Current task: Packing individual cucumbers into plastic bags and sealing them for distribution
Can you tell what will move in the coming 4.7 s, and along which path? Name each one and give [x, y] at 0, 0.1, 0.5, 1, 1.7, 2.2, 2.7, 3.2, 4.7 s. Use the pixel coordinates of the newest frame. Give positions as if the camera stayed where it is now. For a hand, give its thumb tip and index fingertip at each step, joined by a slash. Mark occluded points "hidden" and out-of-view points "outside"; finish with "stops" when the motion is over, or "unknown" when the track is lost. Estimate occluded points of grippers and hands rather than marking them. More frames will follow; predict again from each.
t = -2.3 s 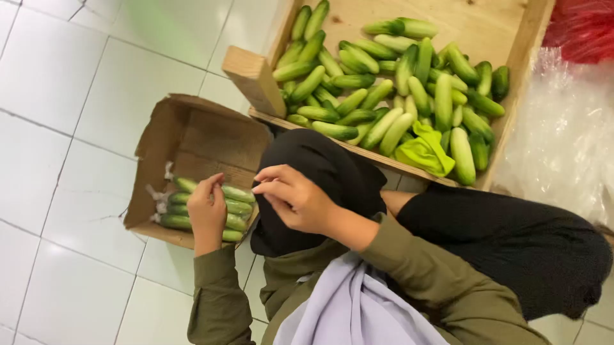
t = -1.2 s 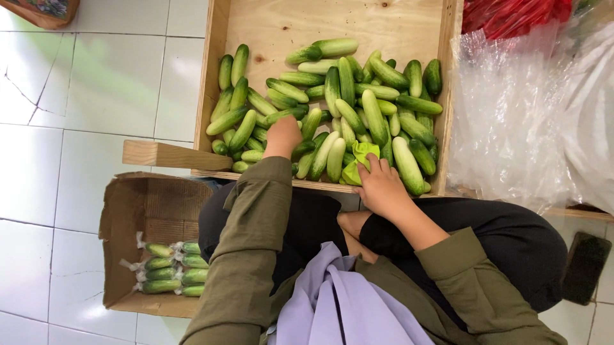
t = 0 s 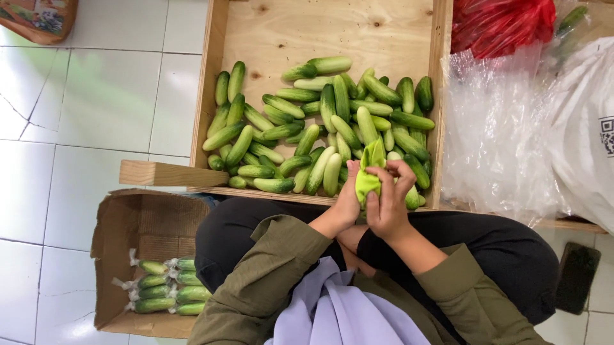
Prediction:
lime green cloth: [369, 174] [374, 169] [372, 166] [387, 160] [365, 188] [370, 182] [395, 165] [381, 171] [401, 165]
green cucumber: hidden hidden hidden [376, 190] [366, 166] [363, 163] [377, 203] [364, 190] [379, 193]
left hand: [354, 163]/[381, 163] [357, 163]/[380, 161] [350, 156]/[371, 154] [373, 166]/[383, 175] [355, 155]/[362, 159] [352, 154]/[358, 161] [385, 172]/[388, 179] [356, 159]/[369, 156] [392, 175]/[390, 165]
right hand: [371, 192]/[367, 168] [378, 180]/[372, 165] [374, 176]/[377, 168] [400, 158]/[391, 155] [358, 203]/[372, 187] [363, 194]/[373, 181] [401, 173]/[399, 158] [381, 175]/[382, 173] [407, 169]/[393, 163]

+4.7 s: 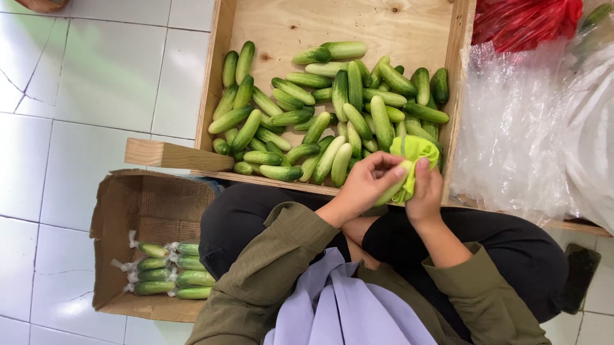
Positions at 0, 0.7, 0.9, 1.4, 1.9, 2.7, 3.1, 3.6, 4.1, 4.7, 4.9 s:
lime green cloth: [417, 158] [422, 158] [421, 162] [401, 154] [400, 153] [404, 154] [421, 160] [417, 154] [396, 147] [420, 140] [400, 152]
green cucumber: [392, 186] [399, 183] [398, 182] [385, 167] [386, 173] [386, 170] [392, 168] [393, 187] [378, 183] [392, 179] [377, 167]
left hand: [407, 169]/[405, 158] [402, 168]/[405, 165] [408, 182]/[404, 170] [383, 160]/[388, 155] [389, 166]/[387, 153] [379, 166]/[383, 154] [393, 169]/[389, 153] [400, 175]/[402, 165] [375, 155]/[381, 149] [398, 162]/[407, 153] [373, 145]/[382, 137]
right hand: [422, 163]/[406, 156] [413, 167]/[413, 158] [423, 158]/[412, 161] [391, 169]/[394, 148] [403, 164]/[377, 163] [400, 169]/[380, 167] [387, 181]/[424, 158] [410, 165]/[413, 153] [392, 176]/[396, 140] [425, 158]/[439, 139] [411, 167]/[408, 144]

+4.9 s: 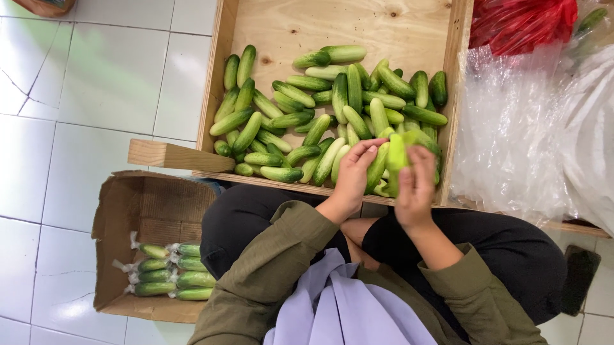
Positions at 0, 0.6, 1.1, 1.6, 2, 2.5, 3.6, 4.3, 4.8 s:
lime green cloth: [399, 153] [398, 154] [400, 156] [392, 153] [380, 162] [374, 164] [404, 197] [398, 177] [398, 177]
green cucumber: [377, 168] [379, 183] [382, 187] [373, 184] [366, 181] [363, 177] [401, 168] [432, 170] [441, 166]
left hand: [373, 147]/[381, 139] [385, 154]/[385, 146] [389, 156]/[392, 155] [377, 148]/[384, 144] [362, 137]/[381, 135] [359, 145]/[368, 138] [392, 156]/[397, 152] [489, 162]/[490, 153] [490, 158]/[499, 161]
right hand: [410, 167]/[407, 145] [395, 167]/[396, 156] [406, 160]/[402, 153] [390, 170]/[387, 159] [382, 178]/[376, 168] [370, 185]/[367, 175] [407, 175]/[415, 169] [427, 176]/[424, 166] [442, 170]/[436, 155]

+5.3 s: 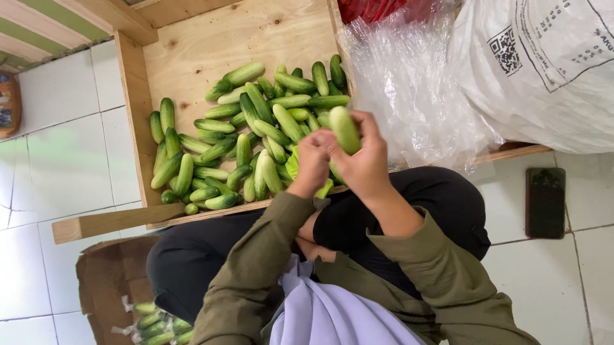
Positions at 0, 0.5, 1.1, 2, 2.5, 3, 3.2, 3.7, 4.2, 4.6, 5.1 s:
green cucumber: [344, 131] [334, 148] [312, 168] [323, 148] [322, 153] [288, 171] [293, 180] [287, 184] [290, 187] [289, 193] [278, 185]
clear plastic bag: hidden [297, 140] [272, 161] [276, 154] [280, 156] [288, 175] [287, 203] [287, 202] [288, 200] [287, 196] [307, 183]
left hand: [336, 148]/[339, 136] [270, 175]/[266, 177] [263, 154]/[266, 145] [272, 156]/[268, 152] [279, 160]/[273, 156] [291, 179]/[297, 158] [302, 196]/[302, 166] [301, 196]/[301, 174] [306, 198]/[308, 178] [310, 200]/[310, 183] [325, 196]/[320, 179]
right hand: [320, 139]/[342, 118] [310, 149]/[323, 144] [295, 174]/[300, 165] [314, 162]/[340, 147] [318, 167]/[354, 148] [282, 185]/[299, 156] [279, 192]/[286, 162] [276, 196]/[279, 168] [285, 185]/[288, 182] [289, 192]/[292, 187] [307, 192]/[313, 186]

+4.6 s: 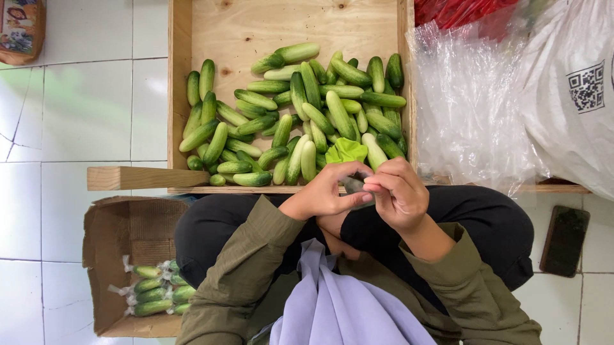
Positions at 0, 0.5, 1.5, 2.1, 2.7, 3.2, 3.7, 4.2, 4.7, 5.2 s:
green cucumber: [351, 184] [341, 174] [320, 154] [320, 156] [347, 173] [350, 177] [351, 178] [320, 154] [332, 155] [333, 163]
clear plastic bag: [354, 188] [370, 178] [304, 100] [306, 101] [369, 149] [383, 153] [390, 154] [304, 104] [307, 107] [304, 110]
left hand: [373, 196]/[375, 179] [378, 194]/[373, 176] [341, 146]/[329, 119] [336, 143]/[321, 111] [366, 189]/[360, 123] [365, 192]/[367, 131] [363, 192]/[367, 135] [333, 141]/[334, 123] [340, 149]/[342, 125] [333, 139]/[342, 131]
right hand: [369, 184]/[366, 179] [389, 188]/[389, 182] [346, 161]/[345, 156] [365, 152]/[369, 146] [380, 147]/[382, 141] [446, 126]/[440, 118] [476, 116]/[460, 111] [362, 166]/[362, 137] [361, 152]/[354, 143] [336, 182]/[339, 167]

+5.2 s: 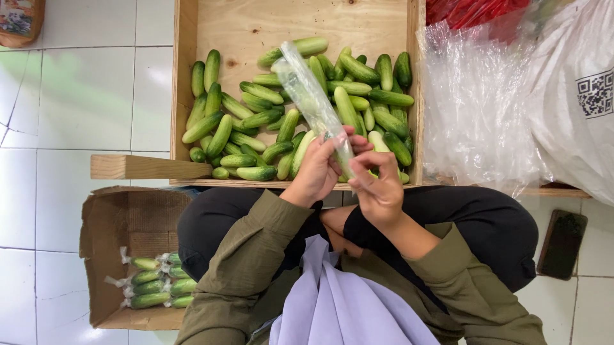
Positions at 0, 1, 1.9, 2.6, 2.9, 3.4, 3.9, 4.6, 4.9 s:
green cucumber: [343, 160] [333, 149] [328, 169] [349, 168] [340, 202] [341, 205] [321, 201] [341, 196] [352, 193]
clear plastic bag: [317, 105] [297, 110] [306, 113] [373, 132] [375, 154] [375, 172] [369, 156] [364, 159] [355, 176]
left hand: [344, 135]/[353, 129] [318, 124]/[331, 117] [337, 133]/[334, 121] [369, 162]/[366, 142] [379, 180]/[370, 185] [382, 174]/[375, 189] [364, 156]/[358, 176] [356, 165]/[353, 161] [358, 164]/[357, 160]
right hand: [347, 179]/[350, 164] [352, 167]/[347, 160] [343, 178]/[333, 166] [354, 164]/[366, 150] [363, 179]/[350, 144] [418, 131]/[406, 144] [361, 163]/[367, 138] [377, 169]/[371, 163] [385, 148]/[373, 140]

